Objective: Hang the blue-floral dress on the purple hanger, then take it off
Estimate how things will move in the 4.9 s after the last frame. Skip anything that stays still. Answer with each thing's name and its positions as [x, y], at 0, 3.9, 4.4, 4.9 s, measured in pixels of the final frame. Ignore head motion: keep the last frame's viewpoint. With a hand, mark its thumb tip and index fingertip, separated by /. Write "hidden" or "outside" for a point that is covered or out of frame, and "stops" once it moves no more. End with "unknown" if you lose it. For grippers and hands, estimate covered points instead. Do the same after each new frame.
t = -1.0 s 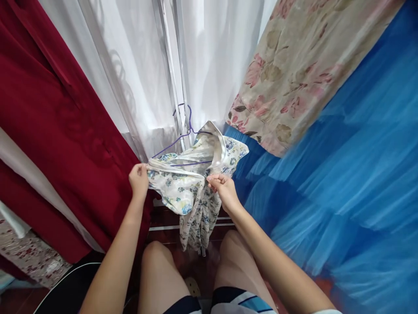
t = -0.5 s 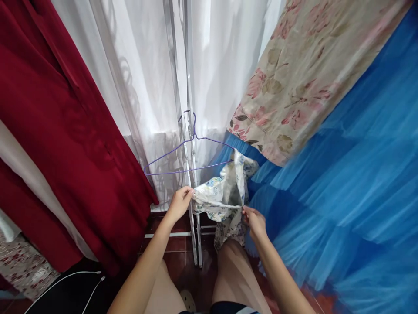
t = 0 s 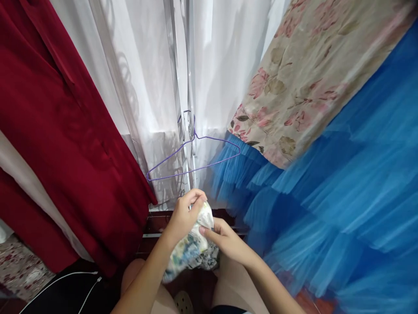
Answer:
blue-floral white dress: [193, 244] [181, 228] [182, 212] [183, 203]
right hand: [201, 232]/[196, 231] [210, 262]/[201, 258] [197, 229]/[198, 235] [197, 244]/[199, 252]

